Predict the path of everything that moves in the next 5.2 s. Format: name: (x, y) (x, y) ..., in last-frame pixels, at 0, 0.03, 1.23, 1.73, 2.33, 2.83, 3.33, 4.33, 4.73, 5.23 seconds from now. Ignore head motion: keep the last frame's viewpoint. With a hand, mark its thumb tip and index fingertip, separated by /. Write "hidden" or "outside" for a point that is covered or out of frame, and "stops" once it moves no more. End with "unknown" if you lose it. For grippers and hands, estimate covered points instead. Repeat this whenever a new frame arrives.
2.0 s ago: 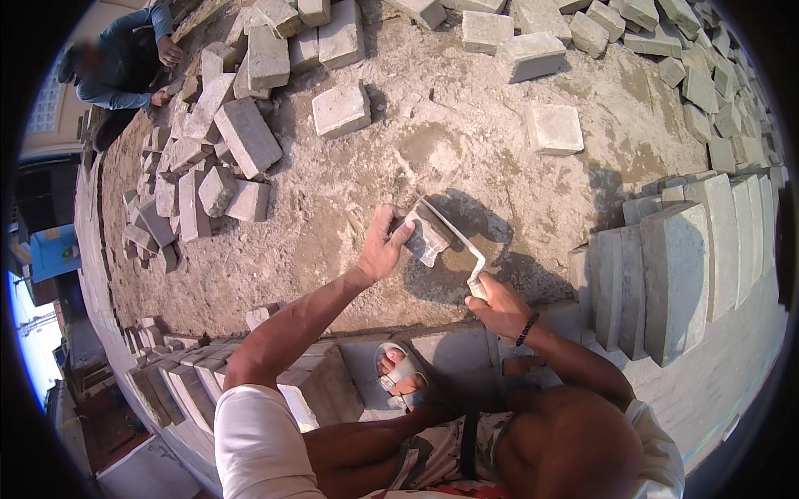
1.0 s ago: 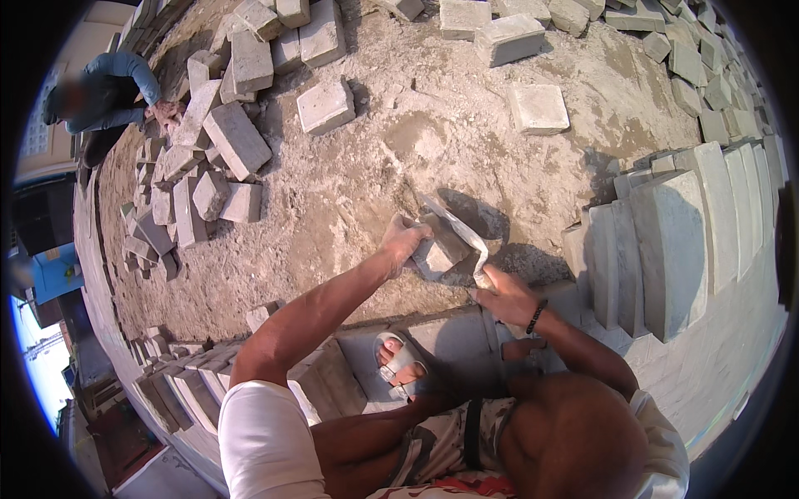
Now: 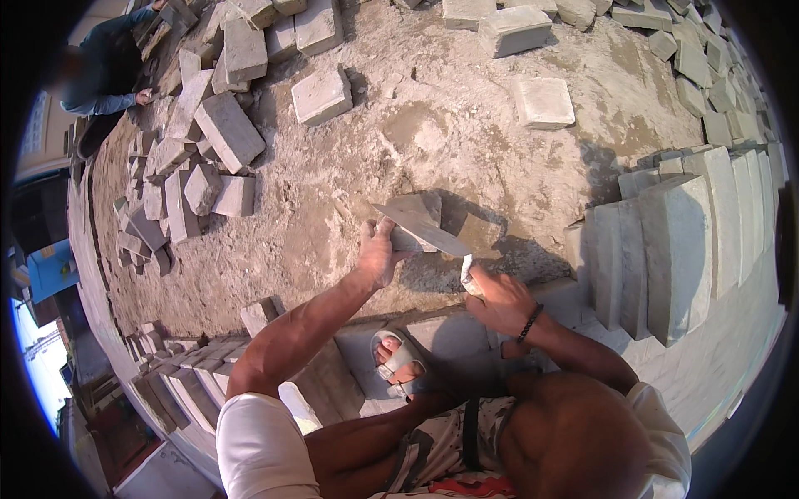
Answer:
metal trowel with wooden handle: (443, 241) (444, 241) (504, 260) (507, 255) (504, 265) (506, 269) (492, 256) (496, 282) (500, 242) (515, 244)
gray concrete paving block: (413, 220) (413, 220) (418, 221) (419, 222) (419, 221) (417, 219) (430, 212) (434, 211) (436, 211) (427, 208)
left hand: (386, 216)/(384, 216) (386, 217)/(383, 217) (399, 210)/(389, 213) (402, 211)/(390, 211) (402, 207)/(390, 207) (399, 203)/(391, 202) (406, 198)/(407, 196) (416, 186)/(423, 180) (422, 183)/(434, 179) (434, 211)/(415, 176)
right hand: (473, 296)/(476, 274) (474, 295)/(477, 273) (540, 314)/(537, 285) (543, 311)/(539, 282) (538, 323)/(535, 295) (540, 333)/(534, 310) (532, 308)/(529, 287) (541, 325)/(534, 299) (530, 304)/(531, 278) (535, 312)/(536, 282)

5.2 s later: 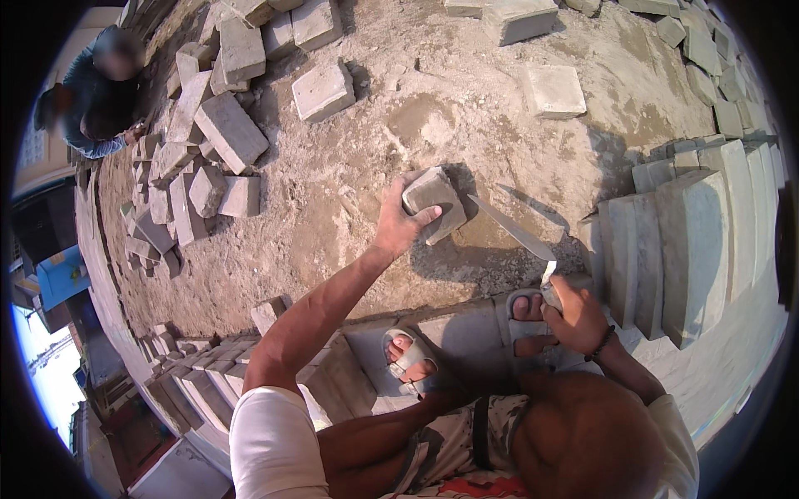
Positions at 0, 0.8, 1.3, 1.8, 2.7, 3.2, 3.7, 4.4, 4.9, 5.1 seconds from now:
metal trowel with wooden handle: (527, 240) (547, 210) (513, 206) (564, 150) (522, 185) (530, 194) (503, 198) (485, 205) (490, 213) (497, 209)
gray concrete paving block: (436, 203) (425, 224) (412, 209) (480, 219) (429, 209) (307, 251) (227, 371) (349, 347) (394, 359) (390, 369)
left hand: (443, 207)/(422, 171) (406, 202)/(401, 177) (376, 181)/(419, 176) (444, 186)/(455, 167) (410, 187)/(435, 179) (320, 263)/(272, 199) (236, 369)/(203, 357) (372, 365)/(324, 326) (416, 376)/(382, 356) (411, 385)/(381, 366)
right hand: (548, 309)/(549, 279) (552, 279)/(553, 251) (516, 281)/(518, 252) (520, 237)/(518, 200) (532, 252)/(539, 226) (536, 262)/(531, 240) (523, 263)/(518, 244) (505, 273)/(499, 251) (508, 282)/(501, 262) (512, 283)/(506, 263)

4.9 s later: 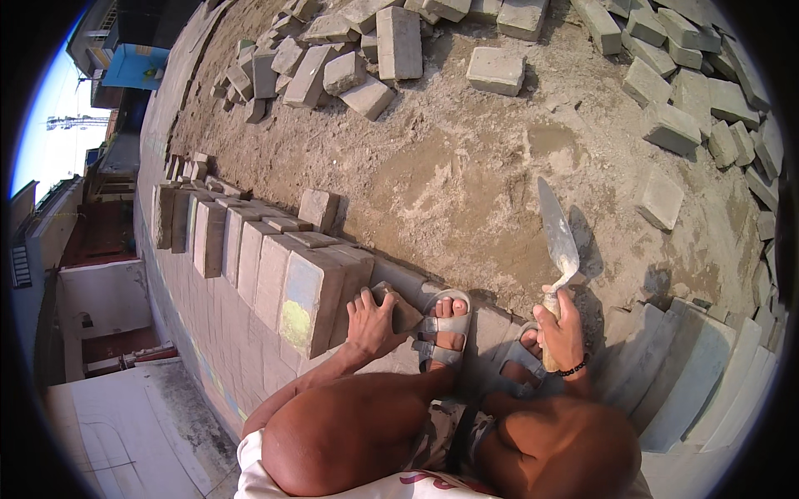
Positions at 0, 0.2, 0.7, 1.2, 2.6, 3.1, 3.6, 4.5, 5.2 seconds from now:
metal trowel with wooden handle: (562, 247) (567, 249) (571, 262) (595, 301) (518, 233) (514, 235) (524, 255) (555, 253) (549, 278)
gray concrete paving block: (398, 309) (388, 316) (382, 320) stops
gray concrete paving block: (496, 70) (496, 70) (496, 70) (502, 74) (507, 201) (500, 203) stops
left hand: (405, 336)/(391, 300) (394, 341)/(382, 308) (439, 129)/(457, 81) (471, 96)/(486, 49) (495, 224)/(472, 158) (483, 192)/(482, 170) (484, 186)/(487, 170) (485, 184)/(490, 170) (502, 198)/(489, 178)
right hand: (539, 308)/(542, 291) (541, 311)/(546, 294) (544, 322)/(551, 309) (556, 352)/(573, 338) (503, 284)/(516, 278) (496, 300)/(509, 289) (532, 324)/(543, 297) (567, 324)/(573, 297) (544, 342)/(555, 325)

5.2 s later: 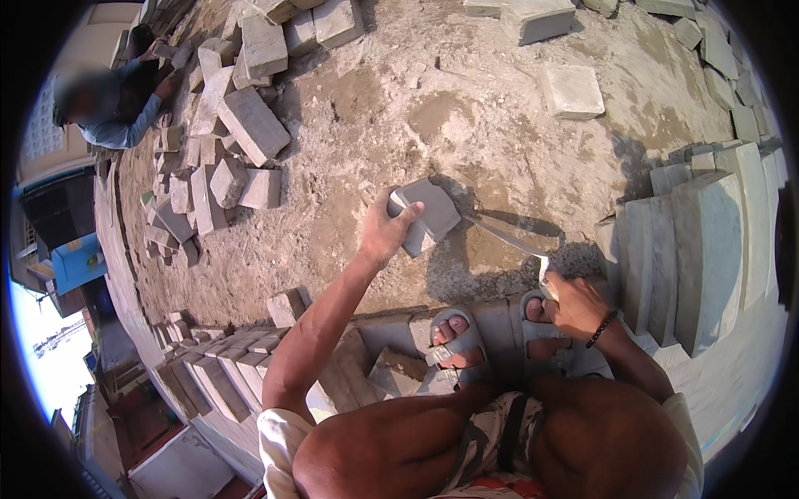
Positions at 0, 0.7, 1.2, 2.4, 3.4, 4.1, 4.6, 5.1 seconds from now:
metal trowel with wooden handle: (517, 243) (478, 321) (520, 241) (502, 256) (502, 281) (492, 224) (473, 223) (450, 254)
left hand: (423, 204)/(402, 191) (429, 203)/(411, 190) (423, 203)/(407, 189) (425, 204)/(407, 189) (380, 201)/(386, 204) (419, 240)/(384, 207) stops
right hand: (550, 304)/(551, 280) (535, 356)/(528, 333) (546, 300)/(550, 281) (542, 325)/(541, 302) (563, 323)/(552, 297) (517, 299)/(521, 268) (499, 284)/(504, 261) (483, 311)/(490, 290)

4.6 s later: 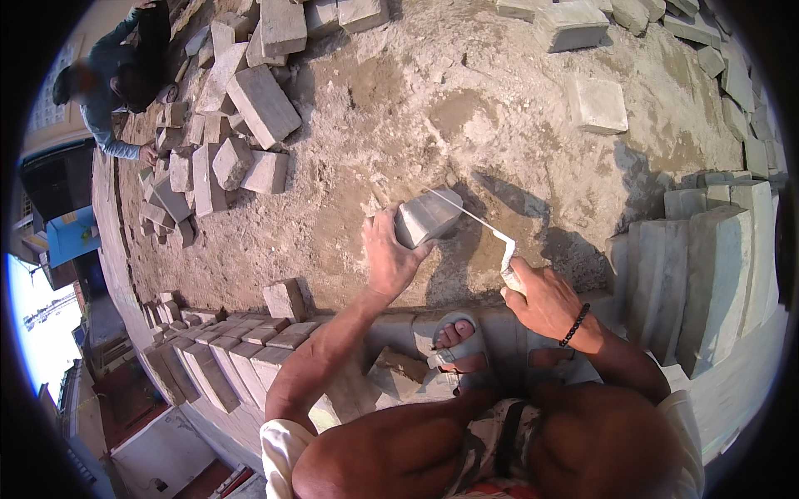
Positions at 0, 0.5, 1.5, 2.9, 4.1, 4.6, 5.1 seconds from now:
metal trowel with wooden handle: (489, 227) (464, 257) (489, 245) (465, 264) (455, 256) (474, 246) (509, 240)
gray concrete paving block: (428, 216) (430, 217) (442, 243) (443, 252) (428, 244) (416, 232) (412, 227)
left hand: (432, 244)/(397, 204) (431, 245)/(396, 205) (442, 267)/(426, 224) (453, 298)/(402, 229) (431, 279)/(392, 217) (411, 233)/(385, 233) (407, 240)/(381, 227)
right hand: (510, 291)/(517, 268) (493, 318)/(501, 296) (506, 315)/(515, 295) (495, 323)/(503, 304) (487, 311)/(493, 291) (490, 308)/(499, 291) (518, 314)/(525, 296)

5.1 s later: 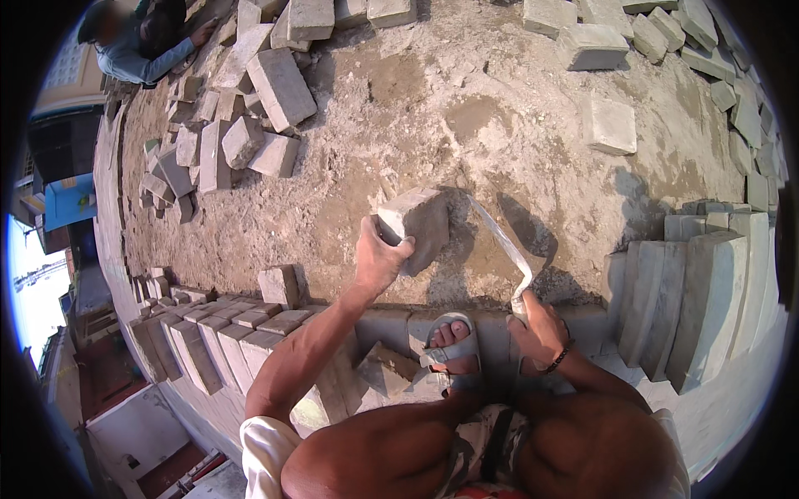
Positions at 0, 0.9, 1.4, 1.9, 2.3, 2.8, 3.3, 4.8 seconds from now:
metal trowel with wooden handle: (509, 247) (498, 237) (503, 235) (475, 254) (470, 258) (472, 254) (460, 269) (523, 212)
gray concrete paving block: (416, 226) (439, 247) (418, 261) (416, 272) (408, 271) (393, 255) (391, 262) (393, 291)
left hand: (410, 238)/(385, 223) (424, 280)/(407, 243) (408, 293)/(392, 254) (412, 301)/(391, 258) (406, 298)/(383, 261) (372, 252)/(365, 236) (360, 252)/(351, 234) (387, 327)/(353, 270)
right hand: (512, 320)/(520, 304) (512, 302)/(519, 281) (511, 301)/(519, 284) (484, 333)/(492, 312) (485, 316)/(494, 302) (497, 320)/(500, 296) (509, 316)/(505, 294) (515, 299)/(513, 270)

